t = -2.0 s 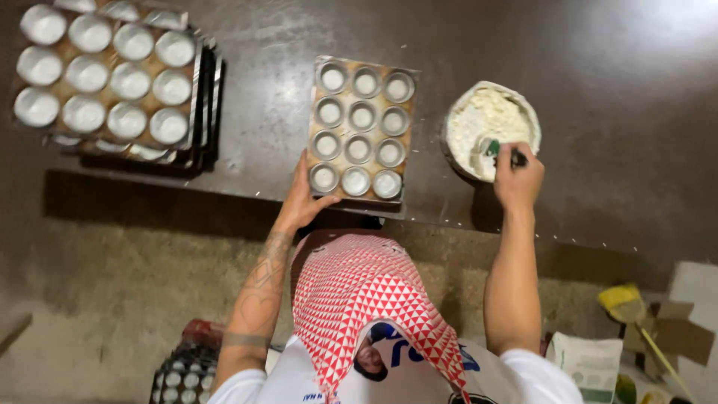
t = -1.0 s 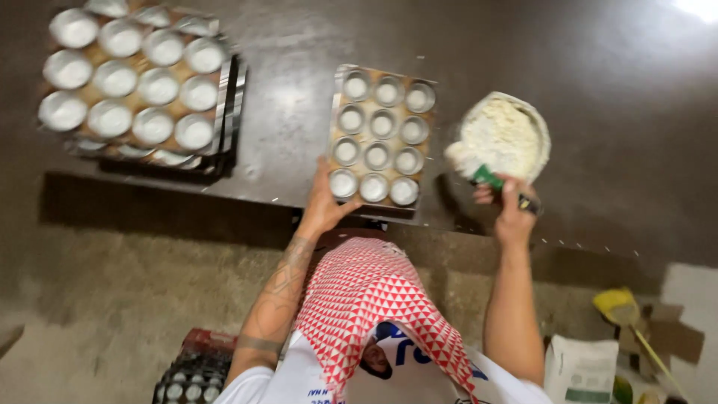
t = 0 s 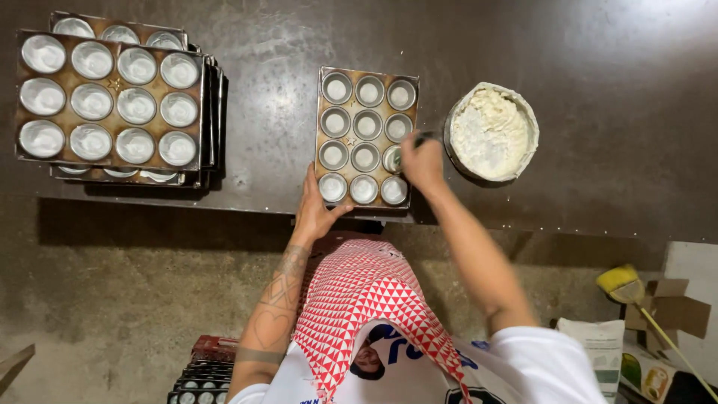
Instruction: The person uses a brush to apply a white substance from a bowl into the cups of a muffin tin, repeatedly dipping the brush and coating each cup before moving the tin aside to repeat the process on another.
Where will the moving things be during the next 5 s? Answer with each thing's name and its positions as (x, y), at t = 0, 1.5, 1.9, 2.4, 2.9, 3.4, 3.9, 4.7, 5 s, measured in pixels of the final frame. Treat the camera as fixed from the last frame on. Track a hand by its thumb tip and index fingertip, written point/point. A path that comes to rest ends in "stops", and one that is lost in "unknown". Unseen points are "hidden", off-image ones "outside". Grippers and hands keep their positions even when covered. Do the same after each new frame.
green-handled brush: (406, 151) (396, 158) (508, 140) (392, 180) (373, 156) (506, 148) (442, 152) (520, 142) (490, 141)
right hand: (404, 142)/(403, 151) (419, 152)/(401, 154) (510, 143)/(514, 138) (422, 209)/(399, 187) (390, 150)/(376, 151) (510, 149)/(512, 148) (462, 183)/(445, 162) (524, 144)/(522, 142) (496, 142)/(494, 141)

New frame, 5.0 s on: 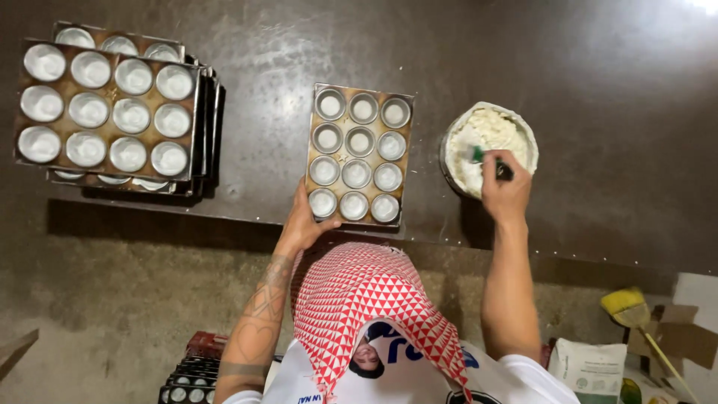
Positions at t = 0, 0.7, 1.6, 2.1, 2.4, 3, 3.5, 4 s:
green-handled brush: (481, 156) (407, 152) (356, 156) (389, 139) (509, 158) (424, 135) (455, 130) (496, 149)
right hand: (487, 158)/(485, 156) (433, 154)/(416, 150) (383, 182)/(355, 166) (399, 153)/(397, 137) (515, 158)/(517, 157) (452, 168)/(426, 146) (486, 133)/(464, 127) (501, 147)/(500, 148)

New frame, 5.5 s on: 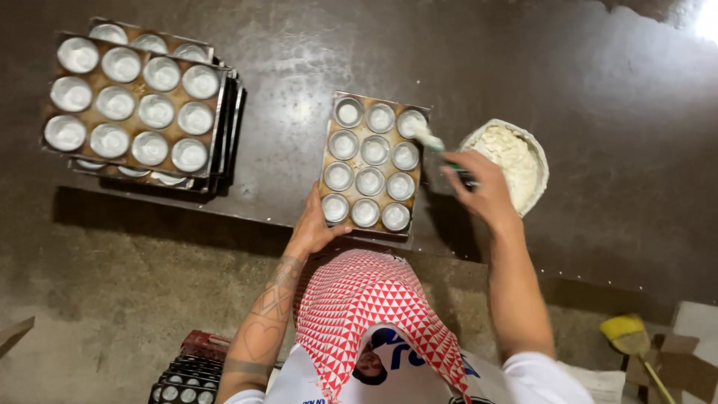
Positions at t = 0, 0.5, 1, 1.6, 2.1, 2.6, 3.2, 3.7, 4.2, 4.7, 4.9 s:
green-handled brush: (442, 154) (361, 101) (417, 198) (450, 192) (445, 186) (428, 195) (522, 177) (426, 223) (444, 215) (520, 177) (457, 190)
twelve-cup metal muffin tin: (372, 165) (372, 165) (372, 164) (371, 153) (141, 94) (133, 91) (138, 104) stops
left hand: (351, 229)/(316, 178) (351, 231)/(314, 179) (345, 229)/(316, 188) (317, 204)/(313, 190) (79, 167)/(75, 159) (59, 153)/(65, 149) (354, 227)/(320, 180) (355, 221)/(319, 171) (354, 220)/(317, 171) stops
right hand: (446, 170)/(445, 157) (358, 80)/(358, 94) (446, 206)/(426, 196) (479, 209)/(459, 191) (477, 201)/(461, 186) (457, 207)/(440, 194) (524, 168)/(525, 170) (436, 248)/(428, 234) (475, 220)/(456, 214) (522, 173)/(525, 173) (465, 208)/(463, 197)

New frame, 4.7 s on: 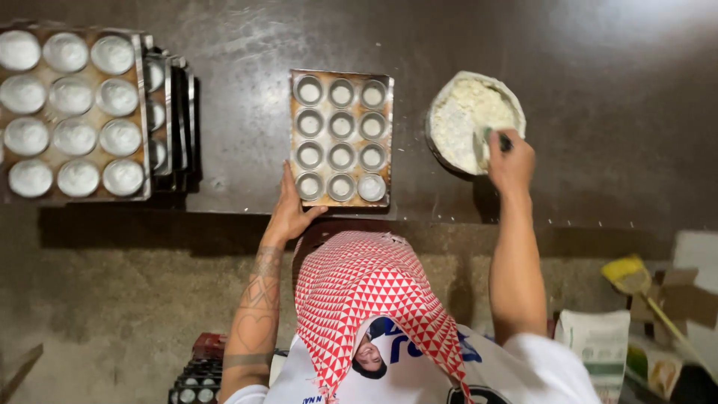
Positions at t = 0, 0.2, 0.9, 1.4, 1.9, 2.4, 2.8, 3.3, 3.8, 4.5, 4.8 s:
green-handled brush: (491, 138) (422, 162) (395, 180) (487, 130) (321, 200) (401, 177) (489, 131) (381, 165) (465, 161) (387, 167) (342, 148)
right hand: (493, 133)/(496, 132) (433, 179)/(430, 168) (427, 180)/(407, 179) (489, 121)/(490, 123) (346, 217)/(325, 212) (430, 170)/(411, 173) (494, 127)/(497, 127) (412, 188)/(385, 176) (489, 164)/(476, 157) (402, 188)/(392, 172) (336, 147)/(340, 146)

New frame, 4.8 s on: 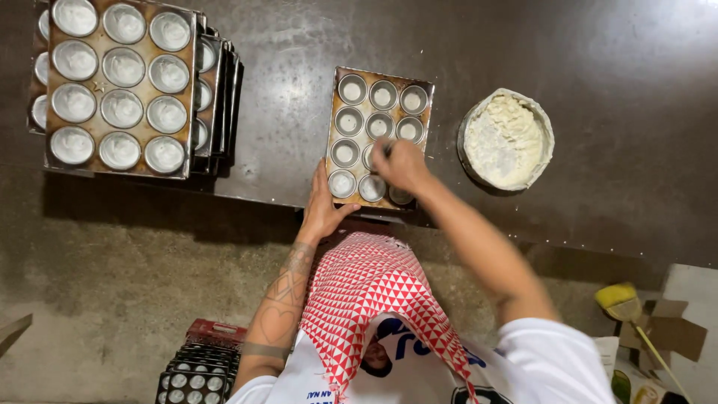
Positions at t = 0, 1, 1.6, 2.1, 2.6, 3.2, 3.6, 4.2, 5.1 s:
green-handled brush: (383, 151) (439, 175) (385, 150) (535, 181) (424, 147) (535, 159) (477, 154) (412, 127) (406, 152)
right hand: (377, 150)/(381, 150) (445, 196)/(444, 180) (409, 148)/(393, 148) (534, 173)/(539, 173) (436, 163)/(424, 150) (539, 162)/(539, 159) (483, 170)/(484, 160) (434, 120)/(416, 121) (435, 185)/(407, 159)

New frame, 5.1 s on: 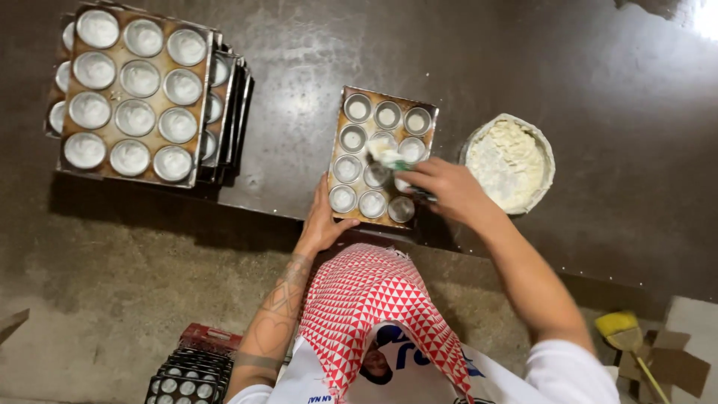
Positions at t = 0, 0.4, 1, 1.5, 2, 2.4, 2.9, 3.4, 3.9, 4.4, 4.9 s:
green-handled brush: (401, 166) (370, 127) (530, 190) (422, 134) (514, 170) (520, 174) (388, 113) (518, 174) (458, 158) (372, 98) (434, 183)
right hand: (428, 199)/(401, 172) (374, 111)/(366, 122) (527, 180)/(529, 182) (430, 143)/(422, 134) (529, 173)/(522, 170) (525, 176)/(524, 176) (388, 116)/(391, 109) (525, 180)/(522, 174) (460, 173)/(460, 158) (373, 80)/(371, 92) (463, 191)/(443, 181)

